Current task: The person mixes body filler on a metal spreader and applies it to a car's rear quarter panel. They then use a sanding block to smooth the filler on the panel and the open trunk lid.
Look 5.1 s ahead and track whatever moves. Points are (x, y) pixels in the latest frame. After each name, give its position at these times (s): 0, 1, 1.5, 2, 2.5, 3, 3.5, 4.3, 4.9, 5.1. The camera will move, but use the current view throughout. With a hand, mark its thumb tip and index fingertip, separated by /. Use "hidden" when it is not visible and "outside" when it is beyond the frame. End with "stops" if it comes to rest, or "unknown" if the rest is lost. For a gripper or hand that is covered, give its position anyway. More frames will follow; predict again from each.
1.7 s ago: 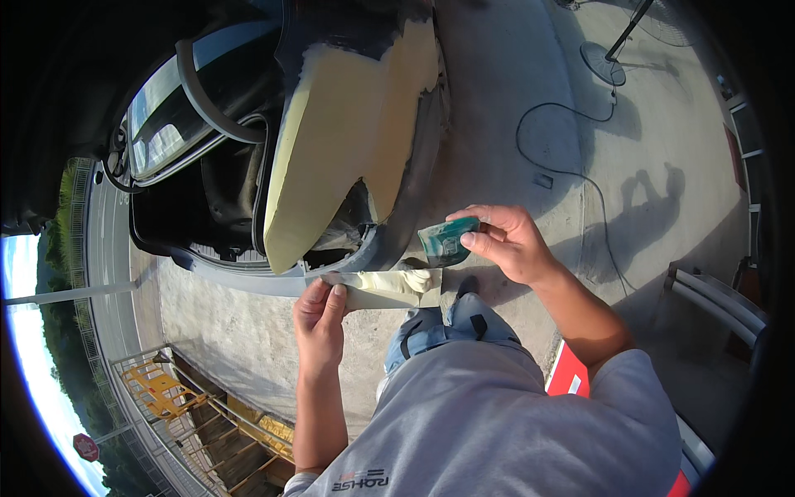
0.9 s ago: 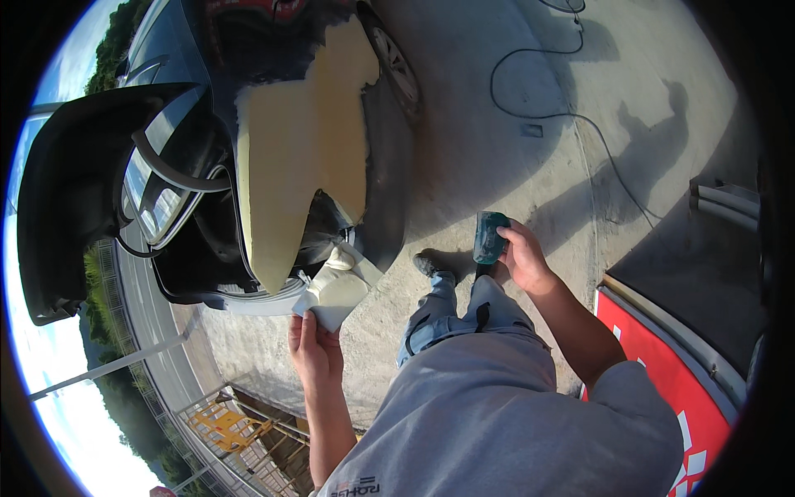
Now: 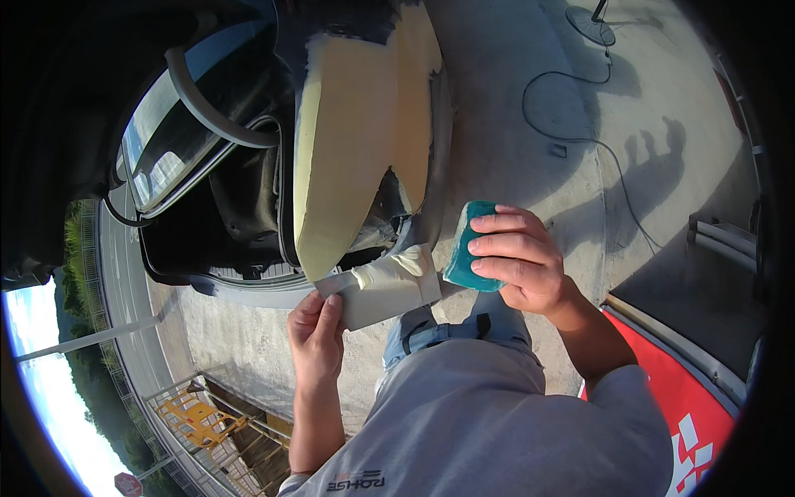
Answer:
teal plastic filler spreader: (472, 246) (397, 252) (456, 181) (433, 154) (422, 157) (418, 166) (422, 175) (410, 148) (409, 155) (412, 158)
metal putty blade with filler: (379, 288) (314, 259) (393, 299) (406, 266) (403, 264) (408, 261) (408, 262) (398, 267) (403, 269) (405, 269)
left hand: (330, 297)/(340, 285) (274, 252)/(287, 246) (359, 311)/(365, 301) (378, 277)/(381, 275) (377, 279)/(371, 270) (383, 278)/(376, 266) (380, 279)/(374, 268) (375, 282)/(371, 273) stops
right hand: (492, 264)/(484, 267) (408, 270)/(396, 270) (459, 177)/(454, 171) (436, 156)/(431, 145) (423, 154)/(420, 155) (421, 165)/(417, 169) (432, 176)/(425, 180) (420, 145)/(413, 150) (419, 151)/(411, 157) (421, 155)/(413, 160)

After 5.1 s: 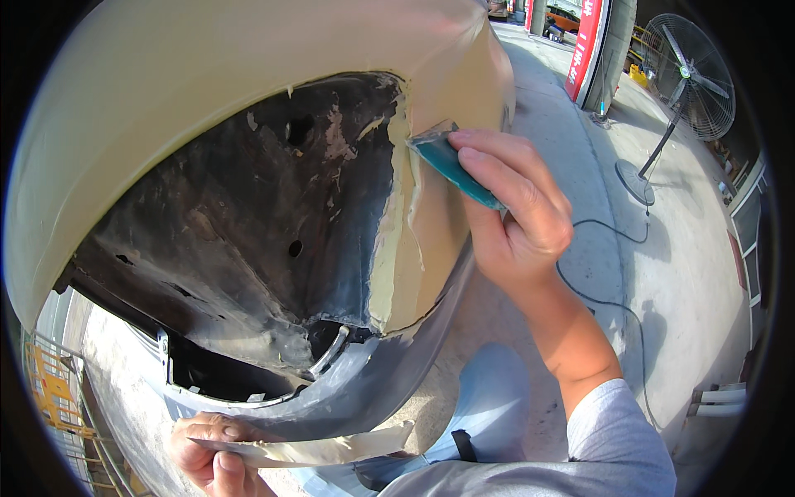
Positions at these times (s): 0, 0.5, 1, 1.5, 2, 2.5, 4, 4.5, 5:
teal plastic filler spreader: (451, 164) (456, 234) (452, 301) (524, 314) (521, 389) (559, 334) (445, 141) (412, 178) (383, 310)
metal putty blade with filler: (307, 449) (316, 450) (321, 449) (322, 430) (412, 436) (375, 412) (284, 421) (274, 433) (272, 438)
left hand: (226, 455)/(227, 417) (237, 458)/(234, 420) (224, 453)/(221, 424) (246, 442)/(251, 423) (344, 445)/(349, 430) (294, 429)/(307, 410) (219, 423)/(226, 403) (222, 436)/(232, 410) (224, 439)/(242, 421)
right hand: (472, 177)/(462, 153) (469, 245)/(460, 232) (462, 311)/(448, 304) (532, 321)/(533, 307) (534, 381)/(517, 392) (562, 344)/(567, 340) (504, 146)/(443, 130) (468, 196)/(411, 174) (424, 342)/(371, 324)

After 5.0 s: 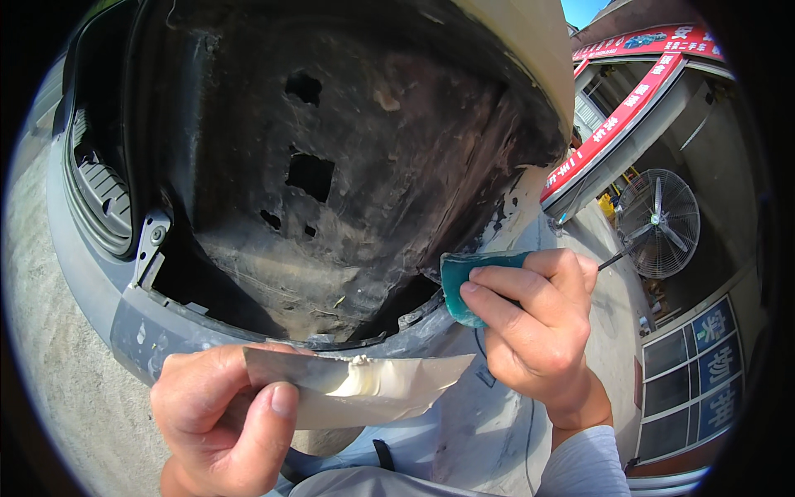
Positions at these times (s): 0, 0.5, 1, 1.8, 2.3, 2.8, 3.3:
teal plastic filler spreader: (478, 283) (578, 276) (540, 307) (556, 199) (546, 212) (519, 274) (478, 328)
metal putty blade with filler: (354, 388) (406, 380) (391, 364) (314, 364) (307, 370) (320, 374) (334, 372)
left hand: (290, 387)/(277, 367) (324, 363)/(336, 336) (295, 347)/(305, 323) (213, 348)/(213, 305) (202, 354)/(200, 307) (212, 363)/(207, 313) (226, 387)/(229, 312)
right hand: (492, 317)/(477, 289) (590, 291)/(605, 243) (543, 312)/(552, 297) (556, 206)/(574, 200) (549, 224)/(563, 214) (522, 277)/(537, 268) (482, 342)/(490, 327)

